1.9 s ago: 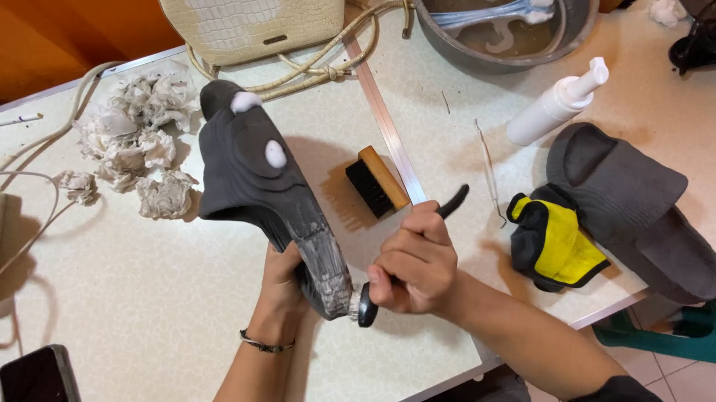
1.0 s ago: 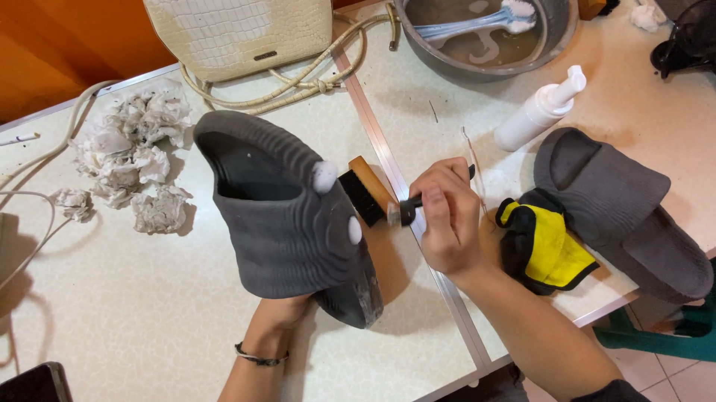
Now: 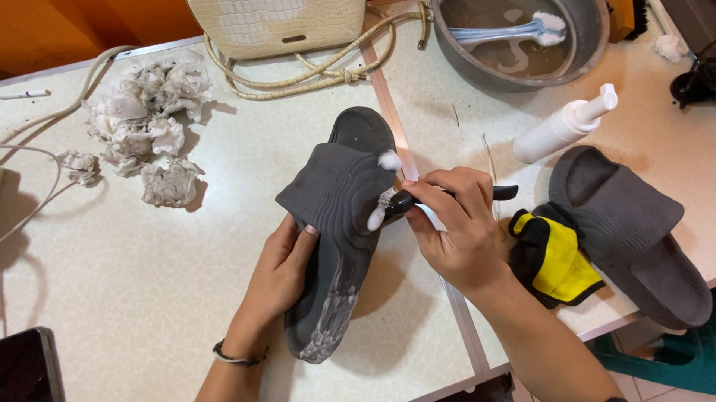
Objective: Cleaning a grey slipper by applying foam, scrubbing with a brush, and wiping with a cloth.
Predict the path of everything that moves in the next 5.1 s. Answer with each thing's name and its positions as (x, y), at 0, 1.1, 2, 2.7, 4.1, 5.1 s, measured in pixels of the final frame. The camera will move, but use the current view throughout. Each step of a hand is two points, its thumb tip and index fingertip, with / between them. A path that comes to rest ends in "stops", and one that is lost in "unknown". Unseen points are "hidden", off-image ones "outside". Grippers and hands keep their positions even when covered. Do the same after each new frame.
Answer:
grey slipper: (338, 229) (319, 263) (326, 248) (325, 236) (347, 250) (352, 246)
black long-handled brush: (447, 197) (418, 223) (458, 195) (440, 194) (420, 298) (428, 303)
left hand: (309, 226)/(316, 192) (290, 214)/(274, 215) (317, 246)/(310, 265) (350, 248)/(339, 228) (342, 263)/(340, 262) (347, 261)/(337, 274)
right hand: (404, 205)/(403, 183) (372, 246)/(368, 233) (416, 206)/(425, 194) (401, 209)/(405, 192) (377, 324)/(358, 323) (372, 341)/(371, 321)

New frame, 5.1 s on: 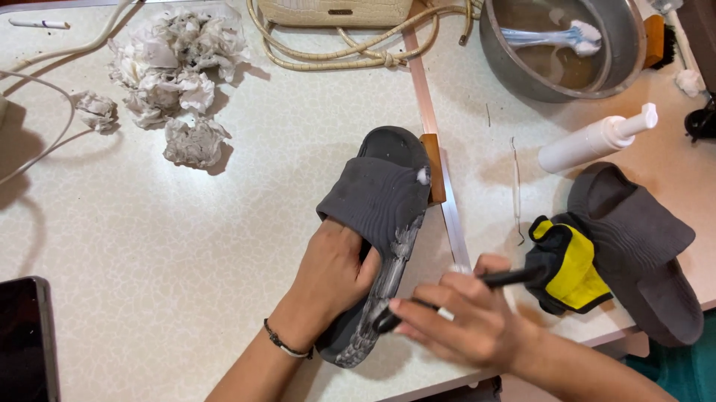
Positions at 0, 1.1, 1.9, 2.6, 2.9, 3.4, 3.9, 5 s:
grey slipper: (378, 230) (378, 231) (375, 231) (378, 232) (378, 231) (379, 230) (373, 230) (356, 225)
black long-handled brush: (459, 293) (468, 271) (485, 227) (479, 269) (479, 272) (448, 341) (458, 312) (453, 273)
left hand: (372, 244)/(359, 256) (375, 241)/(369, 231) (376, 242)/(365, 247) (377, 240)/(367, 243) (379, 242)/(363, 251) (376, 243)/(357, 253) (367, 240)/(361, 242) (345, 234)/(342, 248)
right hand: (396, 325)/(400, 304) (415, 294)/(411, 280) (419, 242)/(431, 218) (412, 282)/(419, 262) (404, 287)/(415, 267) (376, 366)/(388, 339) (399, 333)/(398, 305) (395, 279)/(406, 254)

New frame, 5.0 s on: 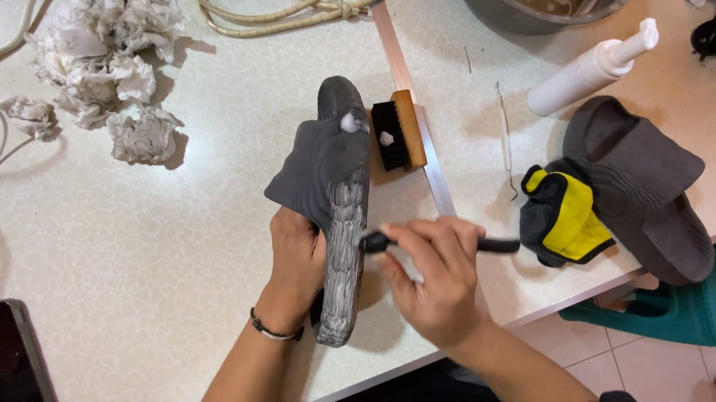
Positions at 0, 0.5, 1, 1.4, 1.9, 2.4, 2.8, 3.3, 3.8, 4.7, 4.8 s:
grey slipper: (333, 203) (340, 201) (351, 202) (353, 201) (353, 200) (350, 200) (355, 202) (342, 200) (336, 199) (340, 207) (335, 197)
black long-handled brush: (440, 242) (447, 241) (452, 334) (461, 293) (475, 203) (466, 154) (471, 89) (517, 231) (506, 214) stops
yellow and black cloth: (564, 214) (564, 214) (564, 214) (564, 214) (564, 214) (564, 214) (564, 214) (564, 214) (570, 209) (367, 173) (374, 209)
left hand: (322, 214)/(321, 230) (327, 209)/(327, 224) (342, 216)/(340, 216) (346, 214)/(343, 211) (353, 214)/(350, 204) (351, 212)/(349, 189) (355, 212)/(350, 186) (336, 215)/(332, 212) (329, 213)/(328, 215) (370, 213)/(363, 169) (374, 209)/(367, 171)
right hand: (374, 258)/(385, 230) (377, 257)/(387, 231) (374, 359)/(379, 329) (383, 321)/(391, 299) (398, 227)/(406, 201) (381, 173)/(394, 146) (386, 104)/(396, 90) (465, 237)/(467, 207) (544, 220)/(615, 181) (391, 209)/(348, 183) (393, 281)/(352, 258)

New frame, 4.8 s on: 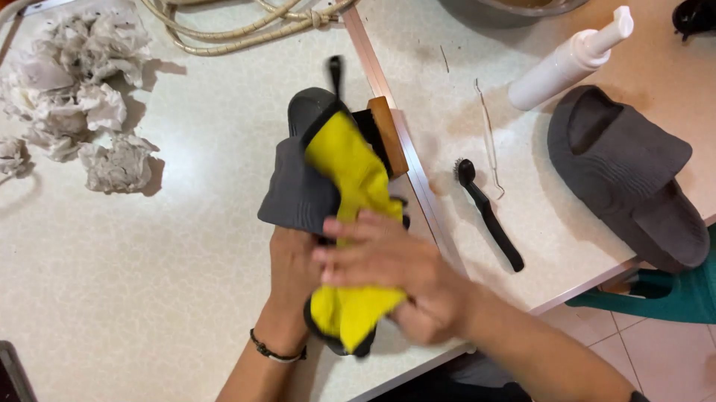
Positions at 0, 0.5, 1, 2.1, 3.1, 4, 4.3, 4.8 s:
grey slipper: (313, 212) (327, 214) (333, 233) (329, 218) (323, 212) stops
yellow and black cloth: (352, 223) (503, 322) (324, 151) (371, 336) (399, 337) (417, 309) (410, 305) (403, 298)
left hand: (354, 221)/(344, 183) (320, 224)/(321, 218) (323, 236)/(313, 257) (324, 224)/(330, 225) (319, 227)/(321, 210) (320, 224)/(319, 208) (329, 220)/(322, 204) (316, 225)/(316, 217)
right hand: (378, 296)/(329, 279) (544, 332)/(499, 286) (312, 163)/(335, 109) (385, 361)/(373, 344) outside/(375, 350) (415, 317)/(410, 315) (412, 319)/(390, 314) (418, 303)/(403, 296)

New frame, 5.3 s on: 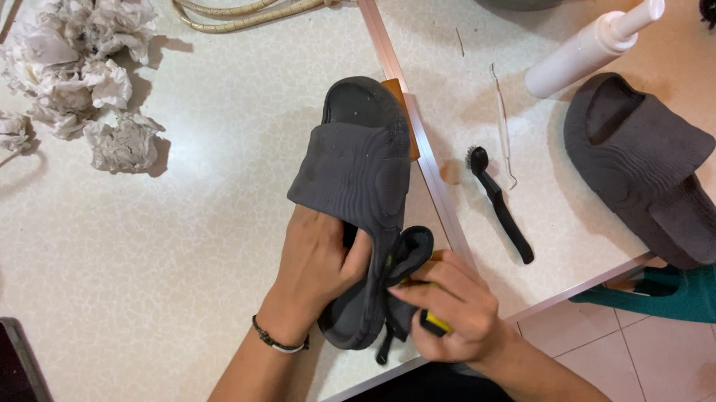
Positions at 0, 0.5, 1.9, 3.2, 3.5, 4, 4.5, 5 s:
grey slipper: (358, 208) (358, 207) (347, 211) (329, 217) (331, 222) (339, 237) stops
yellow and black cloth: (409, 285) (423, 230) (414, 148) (629, 193) (678, 201) stops
white foam pump bottle: (586, 54) (586, 54) (586, 54) (586, 54) (586, 54) (499, 176) (444, 205) (432, 191)
left hand: (358, 217)/(354, 218) (360, 215)/(355, 219) (352, 217)/(355, 195) (346, 222)/(349, 211) (339, 257)/(338, 256) (315, 242)/(307, 261) (318, 248)/(310, 268) (314, 249)/(307, 268)
right hand: (415, 304)/(395, 290) (426, 243)/(400, 227) (396, 176)/(396, 122) (577, 213)/(607, 173) (561, 109)/(697, 52) (509, 172)/(522, 88) (428, 201)/(422, 149) (413, 179)/(411, 132)

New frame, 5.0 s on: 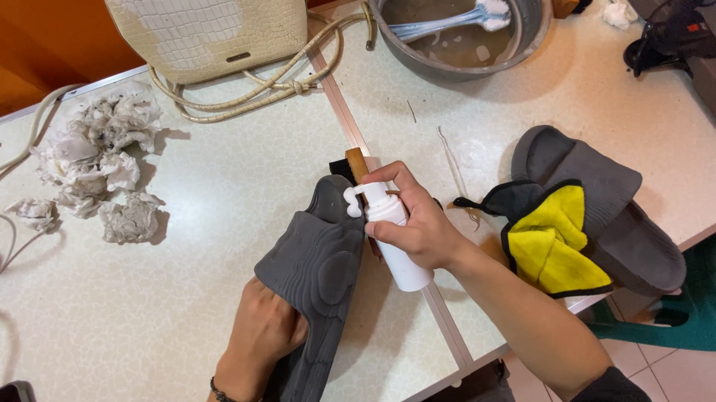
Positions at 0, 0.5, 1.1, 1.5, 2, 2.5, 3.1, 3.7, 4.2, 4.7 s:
grey slipper: (318, 284) (311, 282) (306, 281) (303, 282) (304, 284) (290, 280) (267, 270) (262, 269) (316, 284) (319, 282)
black long-handled brush: (443, 212) (443, 212) (443, 212) (443, 212) (443, 212) (446, 185) (425, 184) (411, 178) (433, 187) (415, 190)
white foam pump bottle: (395, 237) (394, 266) (483, 157) (526, 120) (476, 120) stops
left hand: (294, 297)/(287, 315) (289, 293)/(288, 308) (290, 290)/(285, 302) (292, 292)/(284, 305) (292, 292)/(281, 304) (239, 309)/(281, 284) (181, 280)/(261, 244) (177, 290)/(250, 237) (286, 294)/(275, 321) (303, 295)/(281, 323)
right hand: (371, 229)/(368, 189) (375, 265)/(363, 225) (481, 152)/(531, 113) (516, 117)/(558, 90) (459, 159)/(493, 146) (443, 189)/(440, 168) (422, 203)/(406, 181) (420, 182)/(410, 165) (434, 189)/(430, 188) (395, 196)/(396, 198)

